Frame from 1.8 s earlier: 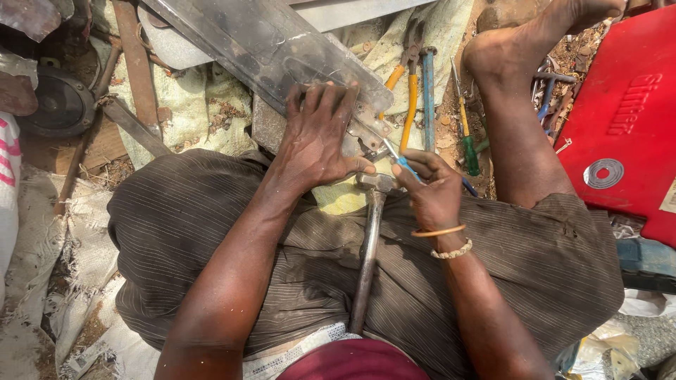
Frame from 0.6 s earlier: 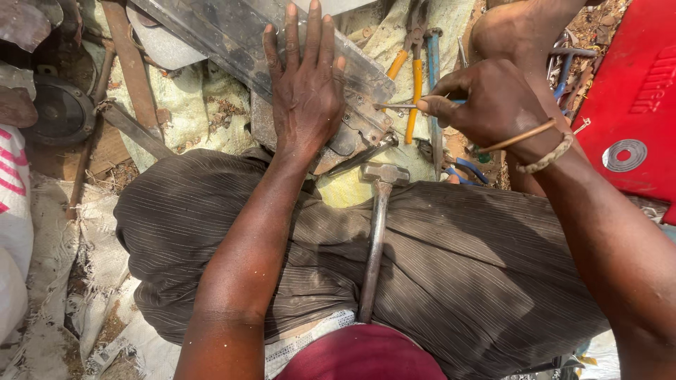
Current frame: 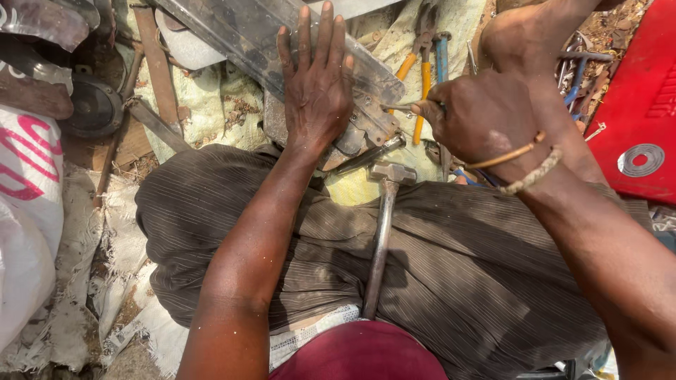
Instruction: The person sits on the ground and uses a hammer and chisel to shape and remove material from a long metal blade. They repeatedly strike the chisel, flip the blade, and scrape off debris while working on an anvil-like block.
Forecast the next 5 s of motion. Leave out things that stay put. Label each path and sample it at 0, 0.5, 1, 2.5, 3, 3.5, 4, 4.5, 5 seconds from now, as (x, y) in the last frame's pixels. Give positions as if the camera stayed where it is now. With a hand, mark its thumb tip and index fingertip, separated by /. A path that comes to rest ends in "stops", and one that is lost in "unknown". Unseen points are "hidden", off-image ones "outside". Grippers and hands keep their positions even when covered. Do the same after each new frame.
dark grey metal fan blade: (259, 32) (227, 27) (216, 27) (210, 88) (204, 88) (204, 101) (172, 82) (207, 80) (222, 105)
small metal blade bracket: (372, 118) (372, 118) (372, 118) (372, 118) (372, 118) (372, 118) (372, 118) (372, 118) (314, 177)
blue-handled screwdriver: (416, 108) (420, 107) (432, 112) outside (383, 14) (379, 58) (431, 97) (470, 127) (477, 191)
left hand: (344, 63)/(332, 25) (346, 64)/(333, 24) (369, 75)/(345, 20) outside outside outside outside (336, 27)/(325, 30) (320, 214)/(305, 195)
right hand: (418, 112)/(433, 108) (426, 105)/(440, 106) (438, 102)/(457, 92) outside outside outside outside/(358, 21) (447, 107)/(457, 133) (397, 181)/(391, 193)

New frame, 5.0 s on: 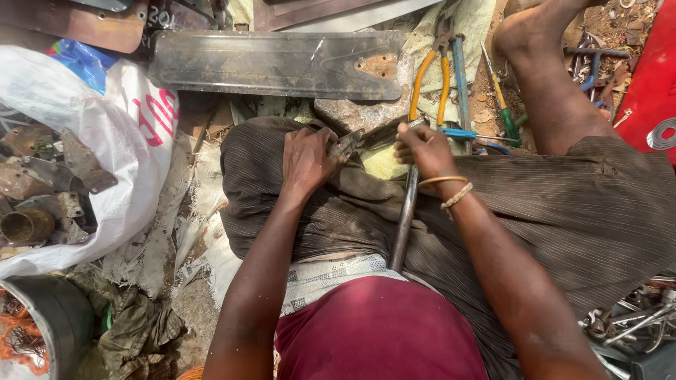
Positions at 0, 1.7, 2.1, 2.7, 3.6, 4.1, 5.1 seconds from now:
dark grey metal fan blade: (277, 65) (295, 77) outside hidden hidden hidden hidden
small metal blade bracket: (345, 147) (99, 157) stops
steel hammer: (409, 195) (409, 195) (409, 195) (409, 195) (409, 195) (399, 204) (418, 190)
left hand: (342, 154)/(331, 139) (287, 93)/(299, 75) outside outside (378, 166)/(373, 162) (308, 226)/(304, 222) (312, 197)/(303, 204)
right hand: (401, 125)/(399, 141) (514, 24)/(521, 24) (515, 14)/(521, 13) (507, 133)/(512, 128) (577, 232)/(557, 271) (387, 222)/(368, 234) (545, 203)/(540, 215)

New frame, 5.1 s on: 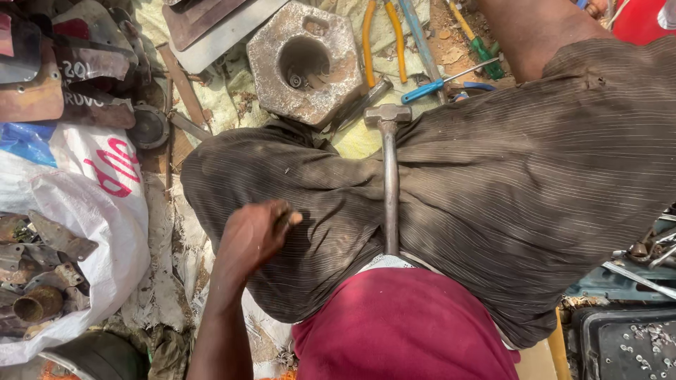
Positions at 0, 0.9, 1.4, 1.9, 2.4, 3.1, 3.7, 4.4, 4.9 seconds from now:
pale silver fan blade with rusty end: hidden (292, 44) (286, 92) (250, 32) (218, 65) (242, 78) stops
steel hammer: (390, 171) (390, 171) (390, 171) (390, 171) (411, 185) (376, 190) (328, 175) (519, 274) (367, 159)
left hand: (286, 220)/(281, 229) (199, 141)/(194, 135) (170, 103)/(164, 95) (251, 70)/(231, 78) (239, 75)/(214, 88) (270, 98)/(239, 80) (274, 101)/(241, 84) (275, 101)/(235, 90) (284, 102)/(225, 92)
right hand: (525, 160)/(523, 174) (487, 161)/(486, 152) (455, 60)/(446, 47) (394, 120)/(417, 93) (414, 166)/(406, 164) (395, 186)/(402, 176) (362, 183)/(375, 182) (557, 54)/outside (404, 169)/(418, 172)

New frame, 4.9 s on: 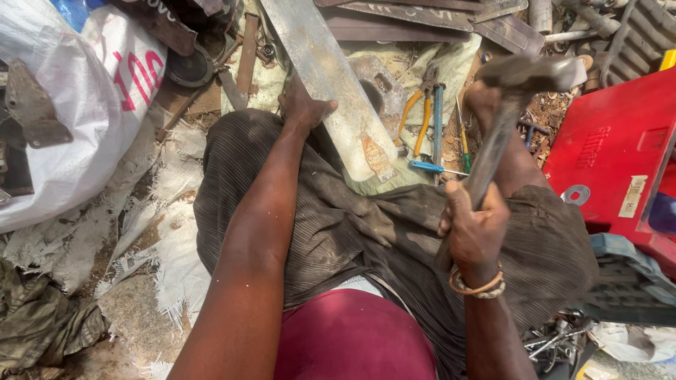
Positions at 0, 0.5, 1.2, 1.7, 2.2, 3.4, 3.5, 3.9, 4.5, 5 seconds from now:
pale silver fan blade with rusty end: (322, 69) (323, 66) (328, 68) (326, 63) (310, 61) (314, 58) (315, 68) (321, 64) (331, 75) (326, 69)
steel hammer: (491, 153) (387, 170) (404, 185) (394, 174) (660, 217) (619, 168) (633, 190) (427, 180) (491, 163) (587, 138)
left hand: (338, 105)/(293, 64) (338, 104)/(294, 68) (338, 97)/(293, 64) (331, 92)/(300, 72) (322, 88)/(287, 69) (320, 85)/(285, 68) (320, 85)/(286, 69) (322, 86)/(301, 74) stops
right hand: (456, 189)/(458, 197) (376, 214)/(389, 218) (388, 229)/(394, 216) (375, 216)/(386, 219) (621, 142)/(623, 161) (529, 157)/(533, 171) (569, 135)/(563, 142) (404, 219)/(415, 226) (571, 126)/(573, 139) (505, 169)/(515, 182)

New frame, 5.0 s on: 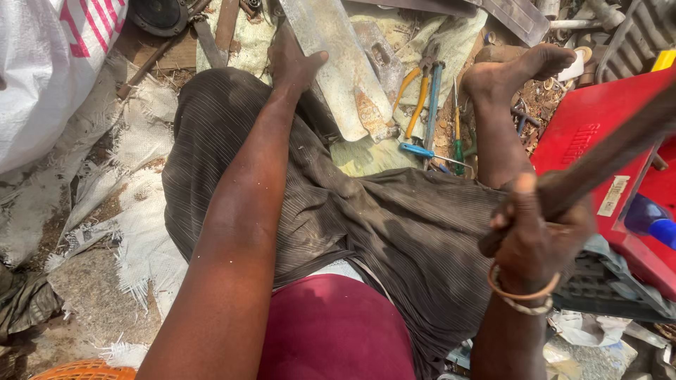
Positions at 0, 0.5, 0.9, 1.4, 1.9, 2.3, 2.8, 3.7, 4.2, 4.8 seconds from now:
pale silver fan blade with rusty end: (327, 40) (324, 51) (340, 36) (320, 27) (321, 51) (321, 51) (321, 51) (329, 32) (326, 3) outside
steel hammer: (613, 153) (403, 174) (600, 208) (462, 125) (432, 156) (446, 147) (450, 155) stops
steel chisel punch: (401, 135) (401, 135) (401, 135) (401, 135) (401, 135) (401, 135) (387, 107) (358, 53) (363, 11) (376, 23)
left hand: (327, 63)/(296, 33) (329, 56)/(291, 21) (331, 53)/(288, 21) (303, 31)/(269, 15) (228, 47)/(196, 29) (211, 28)/(198, 20) (284, 65)/(278, 56) (387, 57)/(381, 67) (390, 3)/outside (398, 17)/(394, 9)
right hand: (523, 179)/(530, 193) (385, 221)/(395, 222) (436, 159)/(450, 169) (427, 163)/(436, 167) (415, 177)/(422, 176) (438, 162)/(438, 161) (398, 167)/(399, 153) (389, 161)/(409, 137) (415, 118)/(420, 96) (395, 116)/(408, 76)

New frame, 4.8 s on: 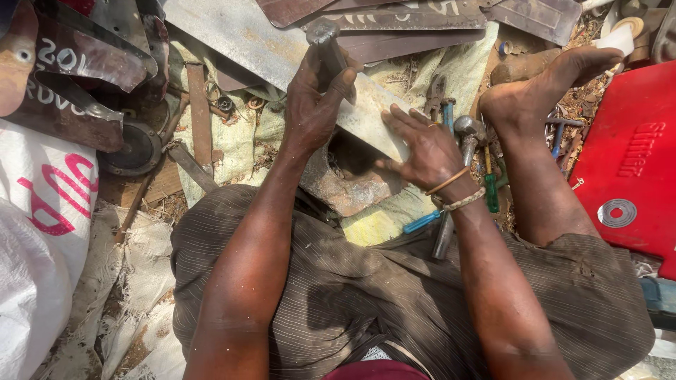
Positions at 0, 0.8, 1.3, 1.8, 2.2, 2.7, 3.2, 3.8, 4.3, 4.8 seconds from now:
pale silver fan blade with rusty end: (269, 53) (269, 64) (276, 67) (284, 78) (257, 84) stops
steel hammer: (463, 169) (463, 169) (463, 169) (463, 169) (449, 182) (468, 176) (459, 175) outside outside (478, 144)
steel chisel punch: (333, 61) (355, 78) (372, 84) (387, 91) (390, 89) (379, 82) (379, 79) (397, 101) (392, 76) (376, 83)
left hand: (352, 72)/(346, 55) (369, 96)/(363, 70) (382, 104)/(380, 84) (388, 112)/(387, 87) (386, 116)/(389, 91) (389, 108)/(386, 75) (387, 107)/(388, 79) (394, 126)/(399, 94) (390, 117)/(392, 93) (382, 104)/(383, 72)
right hand: (378, 166)/(385, 112) (352, 167)/(381, 113) (350, 163)/(374, 114) (349, 165)/(376, 116) (431, 183)/(459, 184) (460, 187)/(462, 182) (463, 173)/(447, 171) (635, 100)/(649, 88) (626, 182)/(649, 182) (450, 186)/(461, 193)

